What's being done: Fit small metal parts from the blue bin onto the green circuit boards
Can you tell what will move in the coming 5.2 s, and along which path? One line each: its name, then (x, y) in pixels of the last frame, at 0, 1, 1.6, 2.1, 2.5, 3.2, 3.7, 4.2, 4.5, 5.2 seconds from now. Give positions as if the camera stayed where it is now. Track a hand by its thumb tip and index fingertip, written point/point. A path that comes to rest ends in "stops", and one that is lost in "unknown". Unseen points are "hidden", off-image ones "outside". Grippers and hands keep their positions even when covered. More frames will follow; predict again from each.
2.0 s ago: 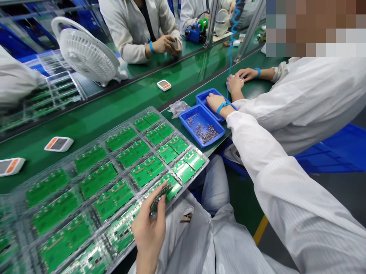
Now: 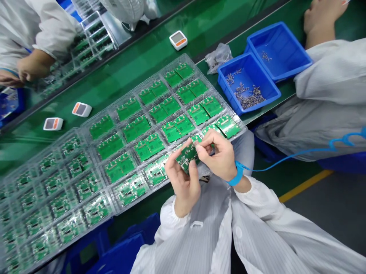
green circuit board: (188, 155) (183, 160) (184, 156) stops
green circuit board: (198, 139) (198, 139) (198, 139) (198, 139) (198, 139) (195, 143) (145, 164) (165, 167) (159, 169) (160, 166)
green circuit board: (142, 125) (142, 125) (142, 125) (142, 125) (142, 125) (142, 125) (142, 125) (142, 125) (142, 125) (129, 131)
left hand: (194, 160)/(183, 149) (191, 163)/(179, 153) (171, 165)/(154, 154) (195, 168)/(196, 162) (192, 166)/(194, 163) (183, 166)/(183, 155) (168, 165)/(149, 148) (171, 171)/(162, 152) (167, 173)/(157, 153) (169, 172)/(159, 153)
right hand: (196, 145)/(202, 151) (189, 148)/(193, 153) (187, 147)/(189, 150) (197, 151)/(191, 154) (197, 151)/(196, 151) (203, 141)/(190, 128) (160, 159)/(146, 156) (141, 124)/(138, 122) (141, 117)/(127, 113) (146, 124)/(147, 126)

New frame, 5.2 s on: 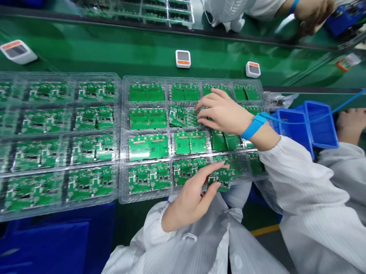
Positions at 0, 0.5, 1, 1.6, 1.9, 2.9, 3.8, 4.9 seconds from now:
green circuit board: (221, 177) (221, 178) (223, 178) (217, 166) (240, 168) (245, 172) (240, 169) (242, 173)
left hand: (218, 185)/(224, 162) (218, 185)/(224, 164) (217, 184)/(223, 162) (218, 172)/(222, 164) (239, 173)/(236, 173) (251, 176)/(239, 177) (237, 174)/(240, 171) (233, 180)/(251, 167)
right hand: (200, 119)/(195, 121) (196, 111)/(194, 115) (193, 111)/(195, 114) (227, 148)/(228, 149) (239, 174)/(242, 175) (248, 176)/(251, 181) (244, 175)/(243, 176) (245, 166)/(245, 174)

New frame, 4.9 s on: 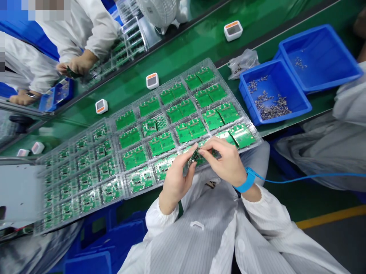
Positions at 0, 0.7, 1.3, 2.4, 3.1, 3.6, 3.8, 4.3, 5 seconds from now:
green circuit board: (194, 156) (192, 160) (193, 161) (191, 158) (192, 158) (193, 158) (193, 158) (193, 157) (186, 154)
left hand: (194, 164)/(195, 149) (193, 168)/(189, 154) (192, 166)/(188, 155) (194, 160)/(185, 151) (194, 158)/(186, 153) (193, 161)/(188, 153) (194, 160)/(189, 152) (193, 159)/(188, 150) (192, 162)/(194, 157)
right hand: (199, 149)/(202, 156) (197, 153)/(201, 155) (202, 157)/(203, 156) (319, 41)/(309, 42) (317, 39)/(329, 56) (309, 54)/(304, 58) (308, 53)/(303, 58) (304, 56)/(299, 55) (188, 170)/(198, 169)

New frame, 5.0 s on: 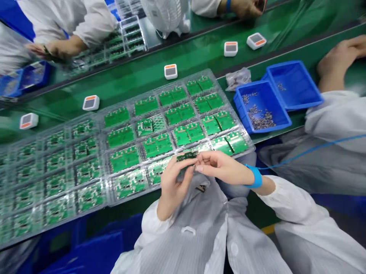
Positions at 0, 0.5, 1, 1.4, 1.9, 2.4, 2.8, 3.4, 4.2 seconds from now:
green circuit board: (187, 157) (185, 159) (185, 156) (189, 159) (193, 163) (192, 163) (193, 165) (192, 160) (205, 154)
left hand: (193, 165)/(196, 160) (188, 166)/(192, 165) (191, 166)/(194, 163) (194, 166)/(185, 150) (197, 169)/(192, 156) (198, 169)/(194, 157) (199, 169)/(194, 158) (196, 168)/(188, 151) (162, 155)/(157, 146)
right hand: (192, 172)/(199, 171) (196, 171)/(197, 165) (197, 166)/(197, 172) (203, 156)/(206, 166) (203, 156)/(207, 164) (203, 154)/(205, 160) (202, 155)/(203, 160) (198, 159)/(199, 153) (206, 158)/(205, 158)

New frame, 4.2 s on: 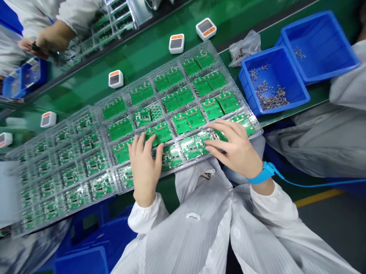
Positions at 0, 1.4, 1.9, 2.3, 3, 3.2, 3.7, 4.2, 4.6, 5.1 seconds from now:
green circuit board: (225, 132) (225, 132) (228, 131) (233, 139) (236, 153) (250, 151) (235, 143) (229, 139) (257, 140) (257, 135)
left hand: (161, 145)/(157, 136) (162, 143)/(156, 136) (165, 144)/(160, 135) (149, 130)/(151, 120) (163, 114)/(164, 116) (162, 113)/(163, 116) (148, 112)/(149, 111) (201, 137)/(207, 135) (224, 143)/(230, 142) (220, 143)/(234, 139)
right hand: (207, 146)/(206, 146) (247, 131)/(238, 128) (224, 137)/(229, 135) (224, 140)/(227, 143) (231, 149)/(234, 153) (236, 146)/(240, 151) (219, 147)/(216, 142) (218, 148)/(216, 144) (224, 140)/(226, 138) (227, 137)/(223, 138)

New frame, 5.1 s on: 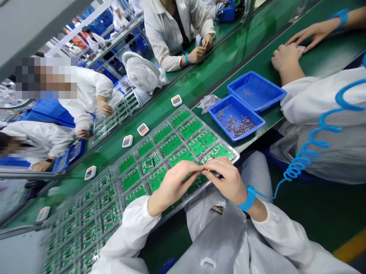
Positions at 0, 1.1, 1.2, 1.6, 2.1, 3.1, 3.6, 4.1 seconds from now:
green circuit board: (201, 169) (195, 170) (193, 171) (190, 173) (194, 174) (192, 178) stops
left hand: (198, 175)/(204, 171) (197, 171)/(196, 162) (193, 176)/(192, 163) (185, 181)/(192, 179) (195, 184)/(197, 179) (195, 185)/(197, 182) (197, 183)/(197, 180) (197, 182)/(190, 174)
right hand: (203, 169)/(201, 170) (198, 180)/(198, 182) (197, 179)/(197, 183) (196, 179)/(195, 180) (197, 182)/(199, 183) (196, 185)/(200, 187) (197, 183)/(202, 182) (199, 173)/(206, 176)

